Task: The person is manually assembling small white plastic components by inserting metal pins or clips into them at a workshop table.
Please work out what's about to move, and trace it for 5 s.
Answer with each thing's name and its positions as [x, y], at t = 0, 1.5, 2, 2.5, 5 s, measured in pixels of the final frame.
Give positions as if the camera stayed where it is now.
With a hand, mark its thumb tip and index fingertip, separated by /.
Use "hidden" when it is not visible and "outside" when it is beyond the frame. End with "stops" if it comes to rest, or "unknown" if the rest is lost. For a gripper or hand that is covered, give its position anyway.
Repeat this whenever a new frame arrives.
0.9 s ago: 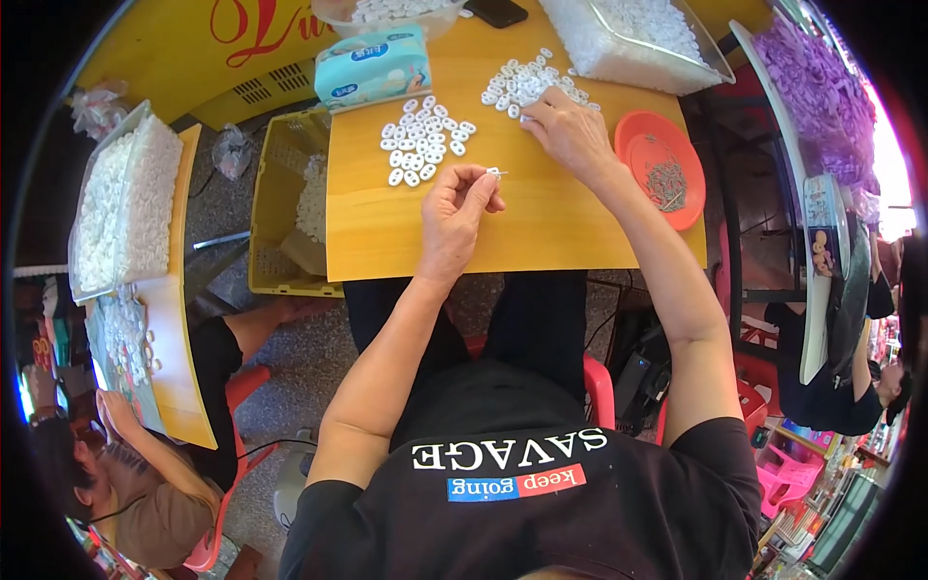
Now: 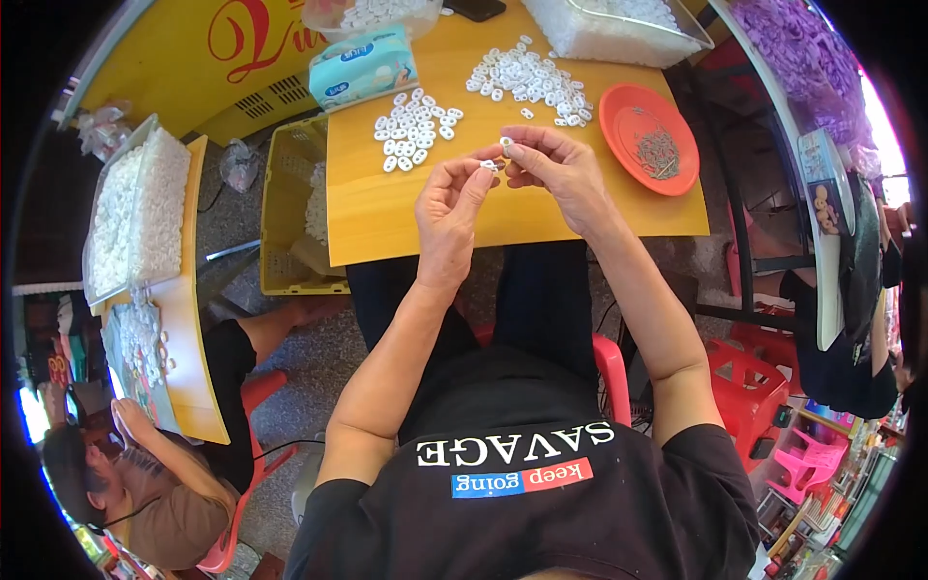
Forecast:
white plastic piece with metal pin: [489, 165] [473, 193] [471, 198] [481, 205] [480, 191]
white oval plastic cap: [506, 142] hidden hidden hidden [503, 182]
left hand: [485, 172]/[487, 165] [467, 199]/[471, 197] [465, 202]/[471, 202] [477, 209]/[479, 211] [478, 195]/[479, 200]
right hand: [516, 146]/[505, 135] [493, 190]/[494, 186] [490, 199]/[492, 192] [497, 202]/[501, 203] [512, 186]/[503, 171]

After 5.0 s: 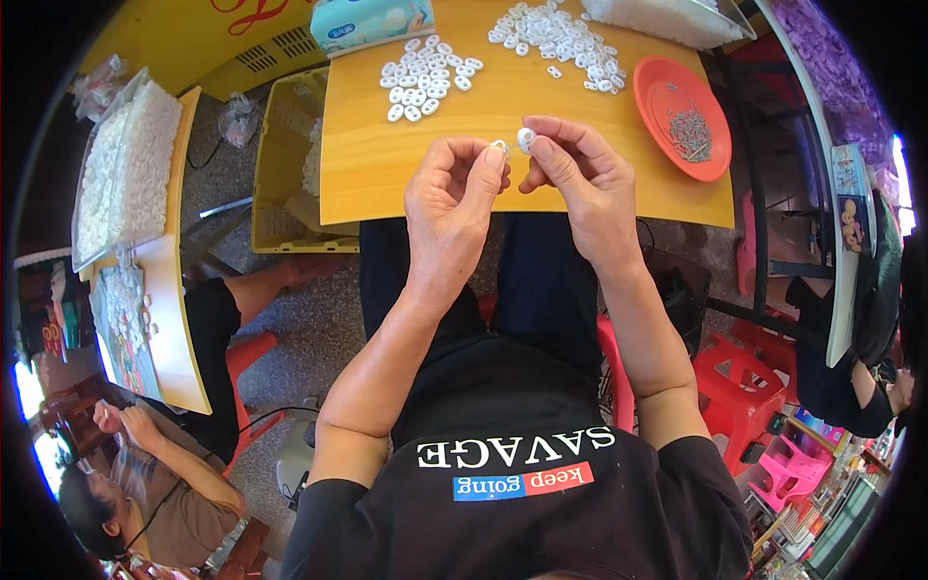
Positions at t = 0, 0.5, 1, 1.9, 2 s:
white oval plastic cap: [526, 139] [520, 141] [515, 140] [506, 140] [507, 139]

